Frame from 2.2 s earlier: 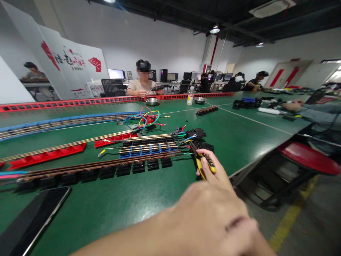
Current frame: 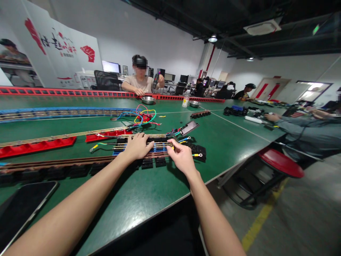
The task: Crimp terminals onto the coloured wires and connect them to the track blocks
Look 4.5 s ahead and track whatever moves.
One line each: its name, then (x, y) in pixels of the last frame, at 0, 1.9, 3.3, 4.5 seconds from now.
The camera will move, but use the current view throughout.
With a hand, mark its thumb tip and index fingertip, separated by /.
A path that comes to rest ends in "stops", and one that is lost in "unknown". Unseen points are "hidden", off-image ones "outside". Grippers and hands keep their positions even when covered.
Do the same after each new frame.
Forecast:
yellow-handled pliers: (172, 146) (187, 142) (176, 143) (177, 142)
right hand: (167, 147)/(166, 143) (195, 133)/(186, 138) (170, 142)/(168, 140) (171, 141)/(170, 135)

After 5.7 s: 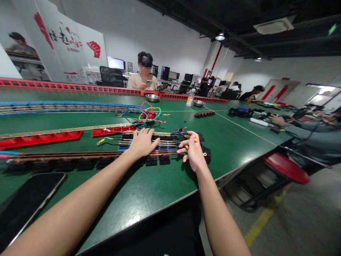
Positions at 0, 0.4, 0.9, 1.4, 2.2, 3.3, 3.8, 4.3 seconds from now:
yellow-handled pliers: (189, 142) (200, 153) (201, 159) (198, 161) (189, 163) (197, 162) (201, 161) (197, 156)
left hand: (158, 138)/(154, 131) (158, 136)/(153, 137) (157, 134)/(151, 136) (157, 137)/(154, 139) stops
right hand: (192, 132)/(187, 133) (208, 150)/(198, 146) (207, 157)/(199, 153) (201, 159)/(195, 156) (188, 181)/(186, 177) (207, 156)/(199, 155) (206, 160)/(197, 155) (201, 154)/(194, 151)

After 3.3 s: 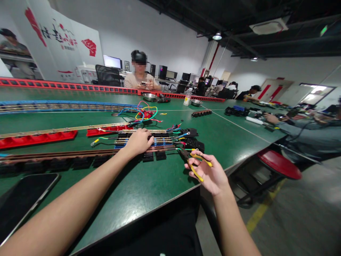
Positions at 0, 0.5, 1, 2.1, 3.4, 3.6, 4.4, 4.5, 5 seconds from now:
yellow-handled pliers: (192, 160) (196, 160) (192, 155) (184, 155) (182, 158) (186, 156) (193, 155) (194, 155) (189, 151)
right hand: (203, 154)/(194, 154) (200, 158)/(193, 153) (196, 152)/(190, 149) (179, 167)/(178, 155) (177, 167)/(177, 157) (182, 160)/(182, 155) (191, 156)/(188, 152) (191, 158)/(188, 152) (190, 154)/(187, 147)

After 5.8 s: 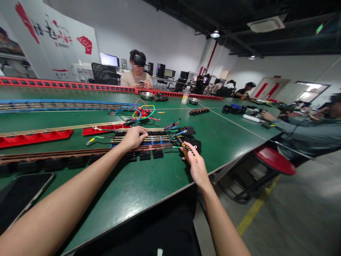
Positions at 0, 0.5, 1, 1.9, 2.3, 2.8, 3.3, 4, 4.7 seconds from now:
yellow-handled pliers: (185, 146) (184, 147) (181, 153) (180, 153) (184, 151) (186, 150) (187, 150) (190, 149) (183, 140)
right hand: (188, 152)/(184, 143) (188, 152)/(183, 145) (179, 161)/(175, 150) (178, 161)/(174, 151) (185, 154)/(180, 147) (190, 150)/(186, 146) (195, 146)/(190, 145) (193, 148)/(192, 144) (187, 135)/(186, 133)

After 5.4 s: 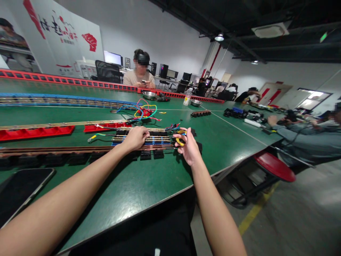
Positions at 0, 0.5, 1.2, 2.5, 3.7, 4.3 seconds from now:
yellow-handled pliers: (180, 138) (177, 137) (169, 141) (184, 137) (181, 137) (176, 141)
right hand: (188, 127)/(180, 128) (179, 131)/(174, 128) (164, 144)/(164, 138) (186, 133)/(181, 132) (177, 135)/(176, 131) (173, 141)/(171, 135)

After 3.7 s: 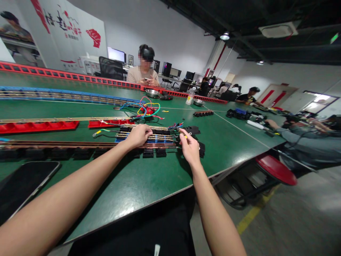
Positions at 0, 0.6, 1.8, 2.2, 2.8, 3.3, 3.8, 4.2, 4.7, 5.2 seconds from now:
yellow-handled pliers: (184, 136) (179, 140) (177, 140) (177, 141) (179, 135) (182, 137) (184, 136) (185, 136) (186, 135) (189, 127)
right hand: (181, 134)/(180, 129) (176, 140)/(174, 134) (174, 146)/(171, 138) (174, 144)/(172, 137) (180, 137)/(182, 128) (185, 135)/(178, 132) (193, 132)/(186, 132) (203, 130)/(192, 131) (187, 131)/(184, 131) (190, 121)/(186, 124)

